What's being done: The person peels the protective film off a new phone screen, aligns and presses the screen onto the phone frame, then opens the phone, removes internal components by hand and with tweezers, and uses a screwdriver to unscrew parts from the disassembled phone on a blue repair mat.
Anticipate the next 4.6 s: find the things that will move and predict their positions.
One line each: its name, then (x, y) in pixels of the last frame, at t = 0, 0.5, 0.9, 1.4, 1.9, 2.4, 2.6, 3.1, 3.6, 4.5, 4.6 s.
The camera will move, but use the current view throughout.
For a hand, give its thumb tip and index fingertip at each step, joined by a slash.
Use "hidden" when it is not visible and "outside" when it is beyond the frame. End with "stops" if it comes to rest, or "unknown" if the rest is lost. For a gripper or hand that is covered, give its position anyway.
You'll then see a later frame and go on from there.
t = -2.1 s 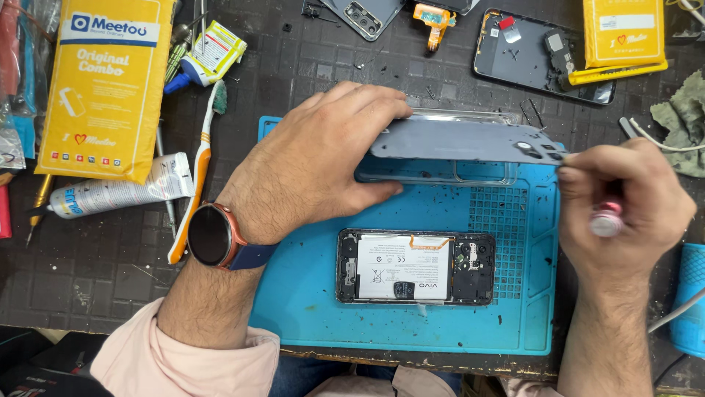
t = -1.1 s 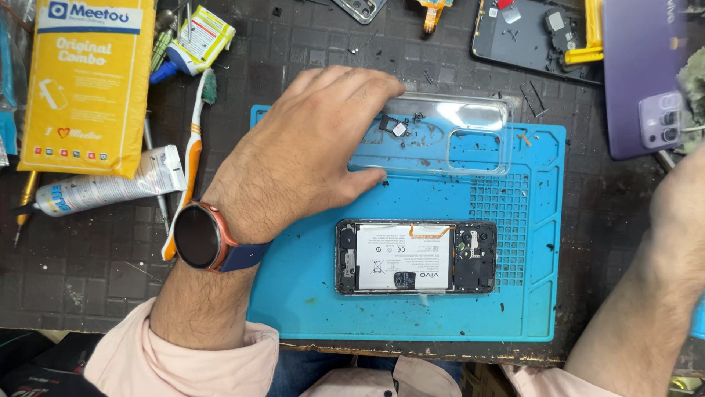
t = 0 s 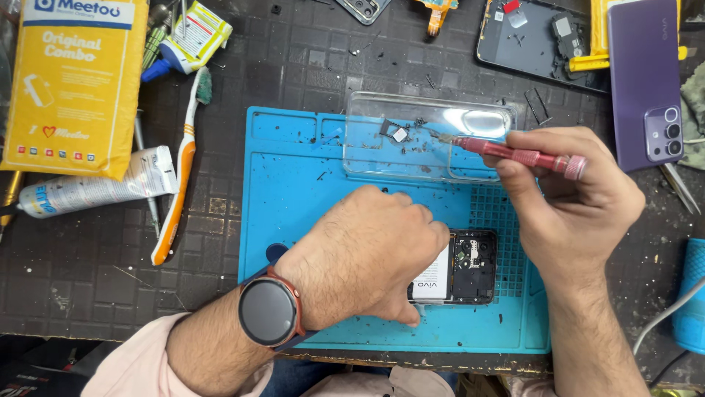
pink precision screwdriver: (512, 154) (510, 144) (605, 150) (565, 241) (563, 238) (564, 239) (565, 237) (574, 245) (574, 245) (543, 255) (544, 253)
left hand: (408, 323)/(408, 256) (406, 321)/(405, 255) (416, 308)/(440, 234) (405, 302)/(441, 225) (405, 304)/(444, 224) (409, 302)/(442, 225) (410, 300)/(443, 224) (408, 302)/(480, 230) (412, 302)/(475, 229) (403, 299)/(441, 224) (408, 302)/(445, 227)
right hand: (499, 157)/(519, 138) (499, 146)/(516, 132) (619, 156)/(645, 137) (545, 238)/(614, 218) (538, 234)/(608, 217) (538, 232)/(613, 215) (539, 230)/(617, 213) (540, 232)/(621, 235) (540, 232)/(622, 233) (529, 260)/(557, 237) (537, 265)/(571, 256)

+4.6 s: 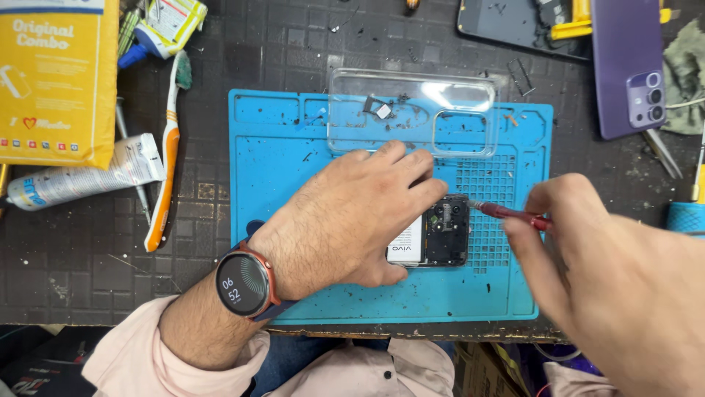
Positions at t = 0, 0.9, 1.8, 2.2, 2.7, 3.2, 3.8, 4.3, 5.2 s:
pink precision screwdriver: (522, 216) (524, 208) (526, 197) (487, 123) (459, 117) (556, 191) (542, 222) (542, 222) (544, 244)
right hand: (516, 227)/(547, 217) (518, 221)/(561, 212) (483, 200)/(538, 162) (454, 119)/(513, 98) (434, 120)/(478, 98) (525, 186)/(612, 164) (513, 220)/(581, 203) (514, 220)/(586, 198) (502, 229)/(576, 237)

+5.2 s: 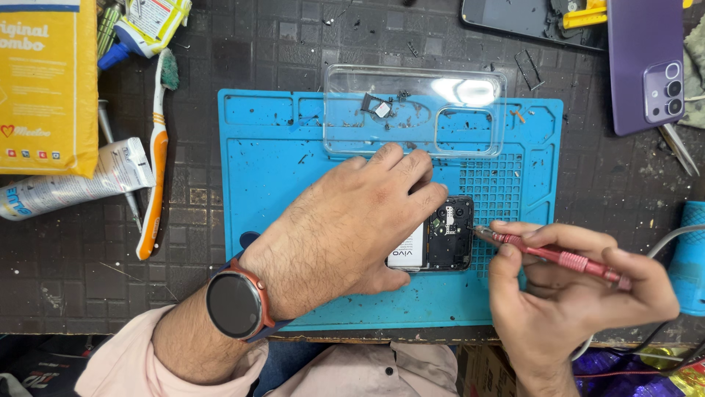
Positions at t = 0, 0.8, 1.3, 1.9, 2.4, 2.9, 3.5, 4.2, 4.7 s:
pink precision screwdriver: (554, 256) (534, 252) (540, 246) (537, 235) (583, 199) (488, 93) (559, 125) (538, 192) (537, 191)
left hand: (397, 279)/(428, 202) (397, 282)/(425, 203) (398, 283)/(431, 199) (396, 283)/(424, 204) (396, 280)/(426, 200) (395, 274)/(418, 198) (402, 278)/(423, 200) (450, 232)/(449, 213) (449, 226)/(443, 213)
right hand: (508, 238)/(589, 251) (533, 262)/(557, 245) (520, 250)/(569, 254) (517, 236)/(578, 213) (522, 197)/(635, 160) (464, 90)/(514, 86) (531, 124)/(621, 88) (524, 182)/(581, 157) (522, 184)/(578, 162)

